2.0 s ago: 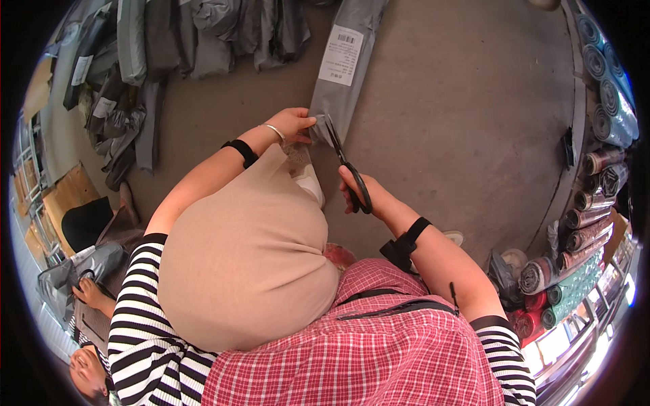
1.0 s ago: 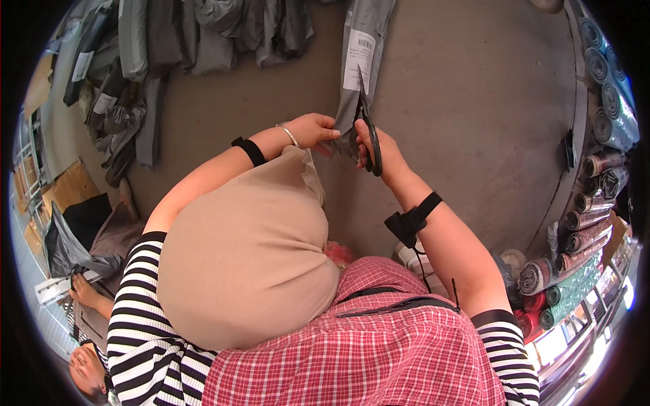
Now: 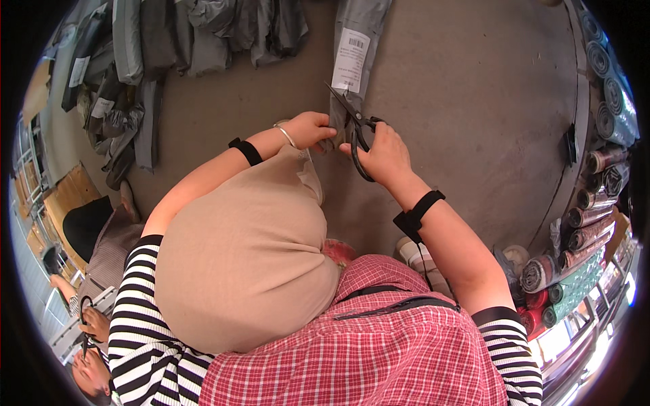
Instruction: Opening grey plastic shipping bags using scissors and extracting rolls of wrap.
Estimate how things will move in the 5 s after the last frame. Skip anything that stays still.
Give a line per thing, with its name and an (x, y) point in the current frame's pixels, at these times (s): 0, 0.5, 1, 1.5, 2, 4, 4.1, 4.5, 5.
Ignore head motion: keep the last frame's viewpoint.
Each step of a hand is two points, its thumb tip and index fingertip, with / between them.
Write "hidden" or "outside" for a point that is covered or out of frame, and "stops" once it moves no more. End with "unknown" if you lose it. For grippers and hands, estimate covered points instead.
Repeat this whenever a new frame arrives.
black scissors: (355, 124) (358, 107) (409, 56) (404, 139) stops
slim grey shipping bag with label: (352, 59) (363, 54) (372, 60) (369, 64) (381, 61) (348, 56) (310, 55) (330, 44) (341, 93)
tan and blue printed roll: hidden hidden hidden hidden (374, 84) (423, 150) (429, 168) (604, 231) hidden
left hand: (335, 132)/(334, 134) (350, 136)/(353, 137) (337, 141)/(333, 141) (344, 115)/(335, 125) (338, 108)/(334, 118) (297, 63)/(295, 65) (264, 37)/(272, 38) (243, 40)/(247, 39) (287, 40)/(307, 30)
right hand: (346, 147)/(377, 129) (349, 121)/(374, 125) (406, 38)/(408, 70) (382, 118)/(392, 120) (397, 114)/(399, 121) (448, 215)/(452, 192) (470, 246)/(477, 216) (560, 269)/(566, 259) (519, 163)/(538, 133)

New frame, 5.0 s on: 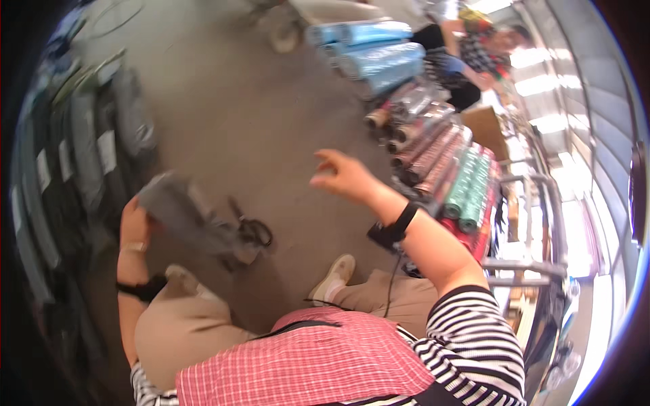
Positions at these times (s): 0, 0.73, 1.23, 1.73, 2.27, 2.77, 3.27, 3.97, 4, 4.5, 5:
black scissors: (248, 223) (248, 223) (248, 223) (248, 223) (259, 221) (255, 220) (258, 221) (238, 219) (235, 221) (233, 230) (218, 253)
slim grey shipping bag with label: (193, 218) (474, 157) hidden hidden hidden hidden hidden hidden hidden hidden hidden
plump grey shipping bag with label: (86, 145) hidden hidden (92, 137) (94, 136) (102, 152) (101, 152) (157, 161) (165, 165) (191, 176) (193, 173)
left hand: (149, 198)/(158, 186) (187, 201)/(192, 194) (164, 204)/(168, 200) (118, 194)/(93, 189) (113, 178)/(98, 180) (113, 198)/(94, 196) (120, 190)/(99, 189) (171, 220)/(164, 205) (180, 224)/(171, 208) (191, 229)/(180, 220) (197, 227)/(195, 226)
right hand: (318, 182)/(325, 152) (488, 191)/(488, 176) (450, 288)/(447, 288) (461, 177)/(461, 167) (268, 246)/(276, 234) (259, 245)/(272, 233) (269, 239)/(276, 230) (246, 239)/(247, 234) (245, 240)/(245, 234) (236, 242)/(245, 247) (229, 255)/(238, 273)

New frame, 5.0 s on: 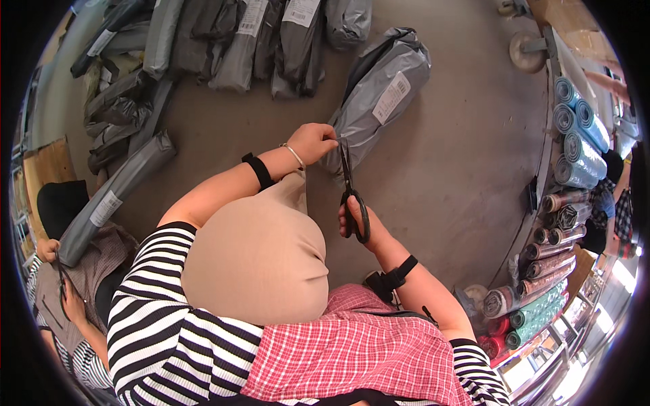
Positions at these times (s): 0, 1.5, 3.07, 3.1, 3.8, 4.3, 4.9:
black scissors: (349, 191) (378, 188) stops
plump grey shipping bag with label: (381, 96) (387, 85) (397, 66) (393, 63) (369, 66) (263, 29) (384, 78)
pink plastic-wrapped roll: hidden hidden (379, 129) (378, 126) (398, 189) (413, 185) hidden
left hand: (335, 143)/(332, 140) (351, 125)/(342, 130) (335, 167)/(332, 161) (332, 164)/(329, 157) (333, 49)/(347, 58) (220, 45)/(231, 41) (331, 85)/(338, 75)
right hand: (350, 195)/(341, 214) (358, 147)/(360, 128) (379, 119)/(384, 119) (380, 116)/(383, 116) (415, 231)/(416, 198) (445, 275)/(452, 231) (456, 138)/(485, 90)

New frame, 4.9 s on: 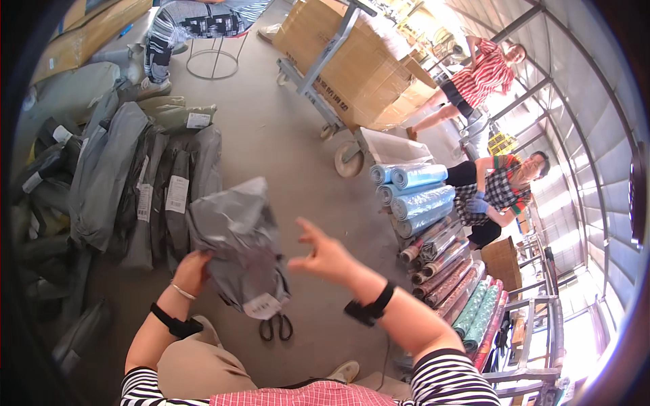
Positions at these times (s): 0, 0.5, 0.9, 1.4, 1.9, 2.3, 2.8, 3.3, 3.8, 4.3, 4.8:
black scissors: (274, 322) (274, 322) (274, 322) (274, 322) (275, 317) (274, 313) (277, 313) (274, 310) (266, 307) (266, 297) (254, 310)
plump grey shipping bag with label: (240, 244) (421, 247) (511, 390) hidden hidden hidden hidden hidden hidden hidden hidden
short grey shipping bag: (206, 162) (206, 162) (206, 162) (206, 162) (206, 162) (206, 162) (206, 162) (206, 162) (204, 173) (223, 236) (227, 242)
long dark grey shipping bag: hidden hidden hidden hidden (173, 175) (175, 167) (165, 191) (161, 195) (154, 227) stops
left hand: (209, 259)/(211, 250) (230, 275)/(236, 289) (218, 273)/(215, 287) (197, 253)/(194, 238) (171, 236)/(166, 212) (155, 234)/(135, 202) (162, 238)/(145, 225) (160, 238)/(146, 234) (204, 222)/(209, 210) (225, 299)/(224, 294) (239, 298)/(228, 297)
right hand: (292, 264)/(302, 224) (417, 274)/(429, 261) outside (478, 346)/(485, 345) (282, 330)/(290, 327) (273, 334)/(288, 325) (278, 330)/(286, 328) (275, 324)/(282, 324) (267, 323)/(274, 323) (267, 317)/(272, 314) (258, 330)/(260, 325)

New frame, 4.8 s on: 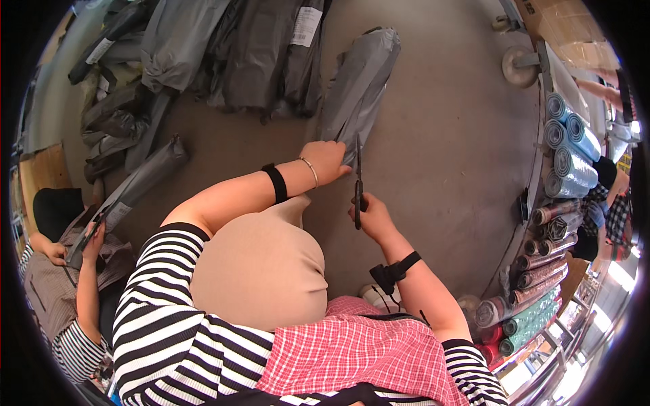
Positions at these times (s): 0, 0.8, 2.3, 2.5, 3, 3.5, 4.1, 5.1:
black scissors: (359, 186) (349, 201) (367, 197) stops
short grey shipping bag: (359, 93) (353, 93) (371, 103) (370, 102) (364, 107) (355, 82) (371, 97) (276, 13)
pink plastic-wrapped roll: hidden hidden hidden hidden (362, 125) (359, 113) (358, 139) (381, 228)
left hand: (346, 165)/(334, 159) (333, 153)/(329, 155) (338, 148)/(328, 156) (339, 142)/(329, 151) (318, 123)/(312, 126) (341, 148)/(336, 139) (319, 186)/(317, 185) (225, 33)/(233, 25)
right hand: (350, 209)/(355, 203) (363, 207)/(344, 226) (347, 166)/(347, 146) (353, 168)/(348, 148) (364, 173)/(370, 171) (353, 138)/(360, 125) (369, 128)/(368, 127) (433, 292)/(427, 250)

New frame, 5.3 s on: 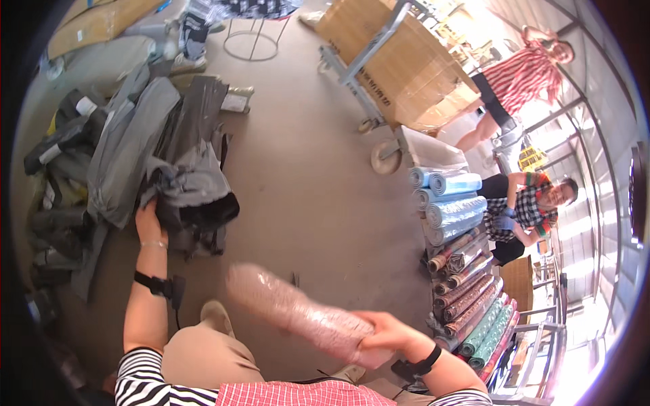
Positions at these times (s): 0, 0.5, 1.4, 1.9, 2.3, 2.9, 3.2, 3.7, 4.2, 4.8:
black scissors: (296, 281) (296, 281) (296, 281) (296, 281) (296, 281) (301, 303) (295, 302) (298, 303) (297, 302) (285, 302)
short grey shipping bag: (193, 191) (247, 236) (448, 310) hidden hidden hidden hidden hidden hidden hidden
large light grey shipping bag: (135, 150) (135, 150) (135, 150) (135, 150) (135, 150) (135, 150) (144, 157) (264, 208) (254, 236) (255, 242)
left hand: (156, 195)/(158, 187) (214, 224)/(218, 217) (258, 264)/(271, 258) (255, 272)/(263, 263) (251, 263)/(261, 258) (142, 196)/(122, 162) (131, 193)/(116, 171) (225, 262)/(217, 233) (230, 275)/(222, 255) (238, 269)/(235, 270)
right hand: (364, 341)/(350, 315) (437, 149)/(435, 139) (488, 330)/(494, 318) (471, 382)/(476, 377) (491, 349)/(491, 348) (297, 323)/(308, 320) (285, 325)/(301, 318) (298, 320)/(310, 313) (296, 319)/(306, 312) (277, 313)/(279, 316)

